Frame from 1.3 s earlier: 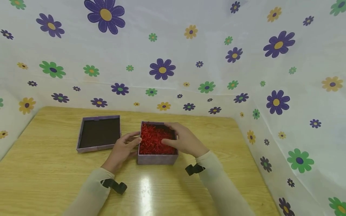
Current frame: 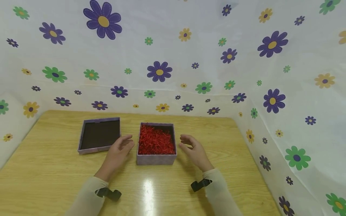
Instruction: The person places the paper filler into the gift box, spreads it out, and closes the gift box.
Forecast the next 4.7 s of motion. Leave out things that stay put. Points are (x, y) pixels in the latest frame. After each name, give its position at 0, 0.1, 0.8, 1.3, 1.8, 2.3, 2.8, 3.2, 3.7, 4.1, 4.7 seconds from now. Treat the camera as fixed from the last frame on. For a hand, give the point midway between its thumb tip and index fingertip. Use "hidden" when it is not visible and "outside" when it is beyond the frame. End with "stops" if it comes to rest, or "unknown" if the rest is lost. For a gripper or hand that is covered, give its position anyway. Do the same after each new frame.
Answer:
purple gift box lid with ribbon bow: (100, 135) (100, 135) (100, 135) (100, 135) (100, 135) (100, 135) (102, 135) (105, 136) (108, 127) (116, 119) (142, 117)
left hand: (135, 138) (134, 138) (132, 141) (118, 133) (85, 127) (84, 135) (87, 136) (90, 136) (94, 130) (101, 121) (125, 118)
right hand: (181, 138) (180, 139) (176, 138) (176, 141) (176, 142) (176, 142) (176, 142) (176, 142) (176, 142) (176, 142) (174, 124)

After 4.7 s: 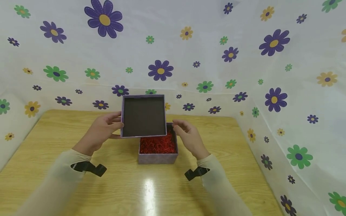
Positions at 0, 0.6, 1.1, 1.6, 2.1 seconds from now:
purple gift box lid with ribbon bow: (143, 116) (156, 110) (158, 112) (160, 122) (159, 136)
left hand: (126, 117) (138, 112) (139, 113) (145, 126) (146, 142)
right hand: (175, 124) (178, 115) (182, 113) (178, 125) (176, 138)

